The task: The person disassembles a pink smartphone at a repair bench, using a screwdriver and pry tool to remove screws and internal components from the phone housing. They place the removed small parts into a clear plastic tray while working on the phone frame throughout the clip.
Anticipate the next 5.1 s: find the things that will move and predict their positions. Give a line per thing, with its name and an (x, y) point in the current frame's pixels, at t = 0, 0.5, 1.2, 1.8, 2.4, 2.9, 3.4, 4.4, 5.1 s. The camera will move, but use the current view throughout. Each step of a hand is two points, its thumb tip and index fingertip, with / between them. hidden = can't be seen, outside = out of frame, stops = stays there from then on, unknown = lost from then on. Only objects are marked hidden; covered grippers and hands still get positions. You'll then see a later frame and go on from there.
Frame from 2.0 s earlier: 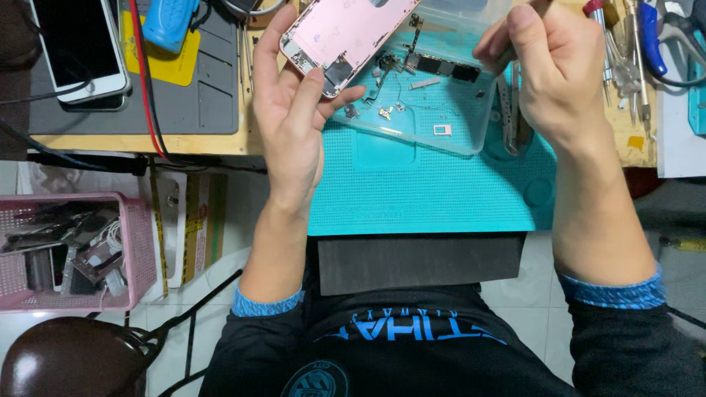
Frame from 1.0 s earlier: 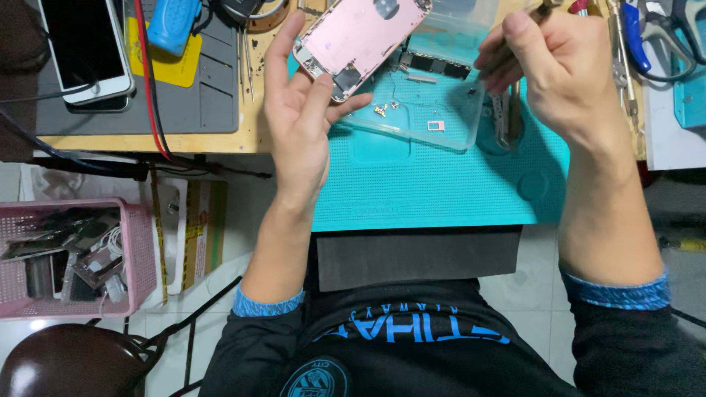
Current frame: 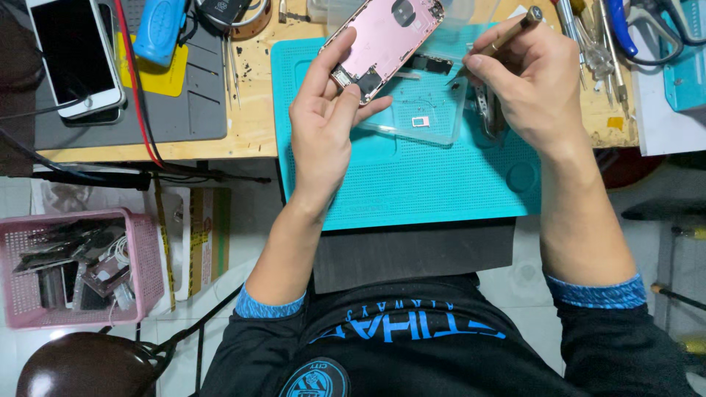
pink phone housing: (383, 42) (385, 43) (417, 44) (423, 73) (424, 74) (425, 90) (422, 86) stops
gold precision screwdriver: (501, 40) (493, 54) (477, 45) (454, 48) (452, 51) (469, 43) (469, 44) (472, 50) (480, 47)
left hand: (353, 87)/(347, 27) (355, 92)/(350, 33) (372, 94)/(359, 23) (374, 74)/(385, 35) (373, 73)/(385, 33) (385, 81)/(382, 56) (380, 78)/(380, 65) (375, 79)/(378, 62) (377, 84)/(351, 24)
right hand: (473, 59)/(478, 55) (468, 70)/(475, 65) (450, 60)/(462, 34) (433, 61)/(441, 43) (431, 64)/(439, 48) (447, 57)/(460, 30) (446, 58)/(457, 38) (448, 64)/(461, 43) (449, 64)/(473, 32)

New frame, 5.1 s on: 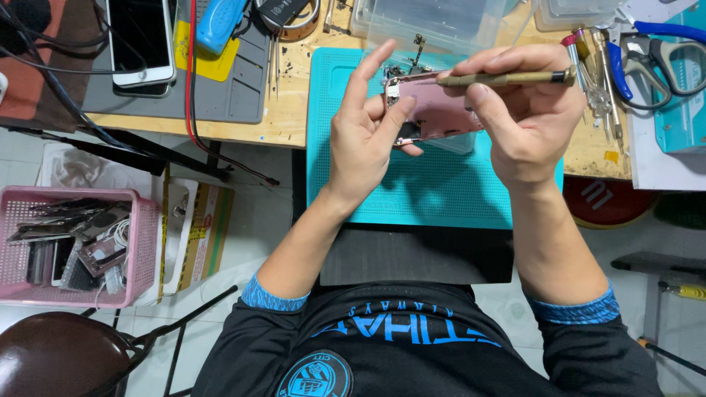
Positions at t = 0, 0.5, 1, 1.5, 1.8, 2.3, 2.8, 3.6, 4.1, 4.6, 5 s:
pink phone housing: (443, 107) (446, 102) (454, 99) (452, 99) (453, 107) (460, 109) (452, 100) (448, 104) (382, 49) (384, 68) (382, 67)
gold precision screwdriver: (503, 79) (475, 97) (474, 105) (469, 106) (461, 100) (457, 82) (462, 65) (453, 70) (525, 64) (499, 83) (508, 76)
left hand: (406, 102)/(390, 48) (402, 98)/(416, 69) (395, 96)/(416, 69) (397, 98)/(416, 70) (401, 96)/(422, 72) (410, 91)/(429, 73) (408, 85)/(426, 61) (407, 96)/(424, 69) (331, 63)/(336, 24) (335, 83)/(334, 41) (338, 84)/(346, 49)
right hand: (474, 91)/(499, 66) (446, 98)/(460, 83) (440, 107)/(456, 92) (432, 105)/(449, 91) (433, 97)/(481, 59) (450, 90)/(469, 39) (441, 70)/(470, 19) (439, 75)/(454, 29) (514, 68)/(518, 61) (492, 88)/(496, 84) (498, 80)/(507, 75)

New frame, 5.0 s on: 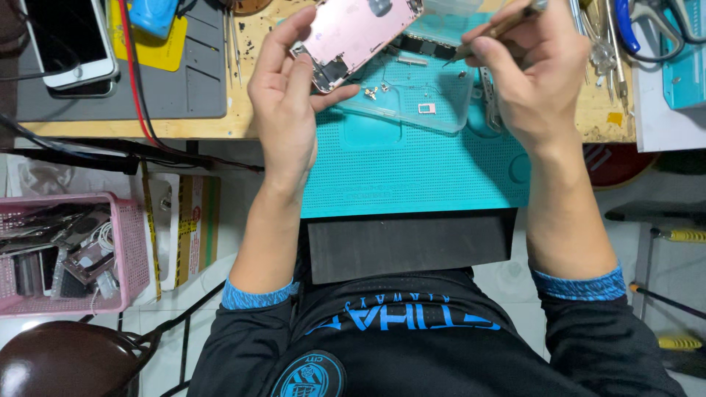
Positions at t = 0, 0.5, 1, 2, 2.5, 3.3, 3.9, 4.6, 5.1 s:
pink phone housing: (353, 31) (432, 53) (435, 46) (433, 70) (437, 73) (447, 79) (434, 74) (428, 77) (426, 79)
gold precision screwdriver: (496, 30) (518, 17) (510, 24) (493, 33) (472, 41) (449, 42) (434, 25) (432, 22) (425, 29)
left hand: (306, 55)/(310, 11) (414, 82)/(418, 56) (411, 79)/(413, 70) (394, 78)/(368, 2) (402, 84)/(397, 18) (407, 88)/(406, 32) (399, 76)/(396, 26) (395, 82)/(391, 31) (396, 82)/(390, 30)
right hand: (485, 35)/(496, 29) (500, 19)/outside (493, 33)/(524, 6) (466, 41)/(501, 21) (440, 46)/(473, 21) (429, 50)/outside (436, 24)/outside (413, 29)/outside (406, 36)/outside

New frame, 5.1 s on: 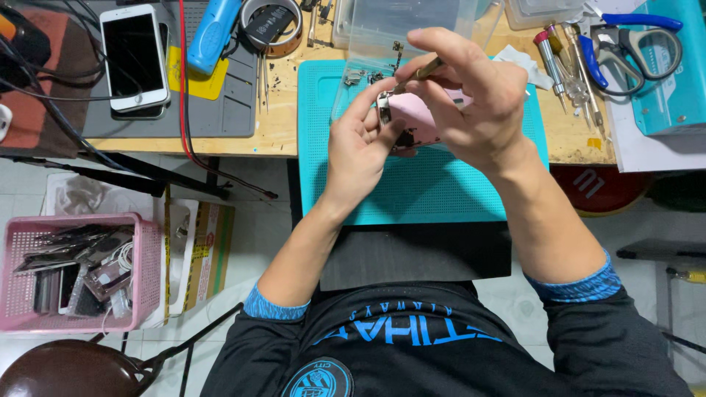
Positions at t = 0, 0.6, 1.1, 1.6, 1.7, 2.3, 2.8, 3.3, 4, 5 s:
pink phone housing: (426, 116) (389, 135) (392, 86) (346, 60) (346, 58) (352, 76) (351, 77) (362, 89) (353, 89) (335, 82)
gold precision screwdriver: (421, 73) (453, 33) (461, 35) (435, 66) (448, 64) (448, 81) (453, 76) (457, 73) (483, 50) (484, 82)
left hand: (400, 118)/(395, 77) (379, 93)/(367, 52) (356, 74)/(370, 44) (394, 91)/(405, 83) (387, 95)/(403, 89) (397, 108)/(407, 101) (400, 107)/(408, 94) (405, 118)/(408, 102) (395, 113)/(397, 96) (346, 108)/(294, 64)
right hand: (407, 79)/(419, 32) (432, 55)/(434, 47) (455, 46)/(452, 65) (432, 68)/(430, 87) (437, 74)/(430, 81) (426, 99)/(429, 101) (437, 89)/(430, 90) (433, 94)/(435, 100) (468, 61)/(448, 76) (466, 99)/(511, 42)

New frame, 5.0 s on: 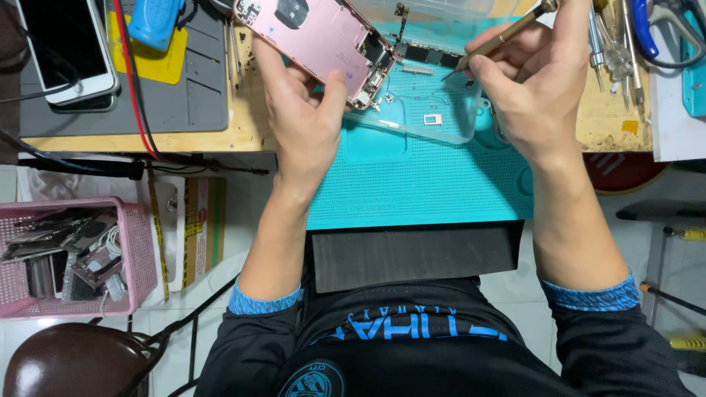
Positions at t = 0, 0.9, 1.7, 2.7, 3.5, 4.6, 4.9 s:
pink phone housing: (320, 40) (319, 49) (344, 46) (358, 46) (347, 48) (343, 48) (348, 43)
gold precision screwdriver: (503, 36) (493, 45) (511, 37) (503, 37) (517, 40) (477, 61) (486, 47)
left hand: (335, 72)/(267, 16) (353, 80)/(353, 52) (401, 97)/(394, 69) (412, 94)/(410, 85) (393, 87)/(384, 49) (381, 78)/(374, 43) (383, 75)/(377, 35)
right hand: (480, 58)/outside (475, 70)/(517, 6) (486, 60)/outside (474, 59)/outside (485, 53)/outside (442, 60)/(515, 1) (452, 47)/outside

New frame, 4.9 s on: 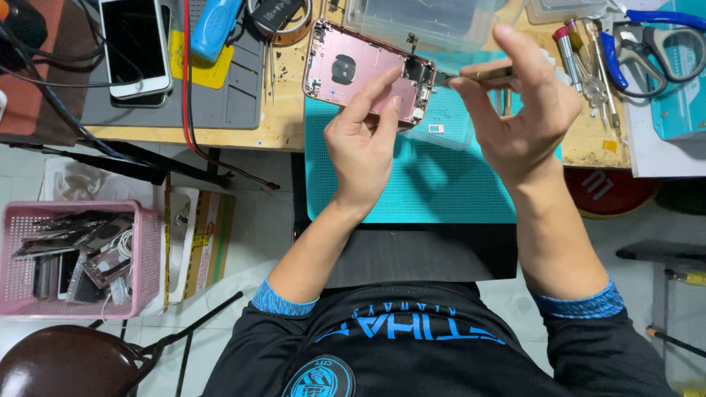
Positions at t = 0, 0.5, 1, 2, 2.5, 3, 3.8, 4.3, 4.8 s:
pink phone housing: (368, 73) (372, 58) (368, 57) (376, 63) (352, 70) (348, 77) (352, 73) (355, 72) (393, 66)
gold precision screwdriver: (483, 76) (494, 54) (487, 54) (479, 63) (531, 60) (508, 84) (489, 92) (482, 94) (528, 48)
left hand: (396, 100)/(393, 68) (400, 90)/(396, 55) (396, 84)/(393, 54) (404, 95)/(392, 49) (351, 99)/(277, 41) (355, 89)/(335, 50) (364, 89)/(344, 58) (364, 93)/(359, 60) (412, 99)/(406, 70)
right hand: (455, 77)/(506, 24) (473, 56)/(505, 9) (476, 56)/(509, 6) (465, 67)/(500, 15) (510, 72)/(521, 62) (492, 97)/(500, 86) (474, 105)/(481, 93) (470, 105)/(477, 91) (511, 57)/(530, 35)

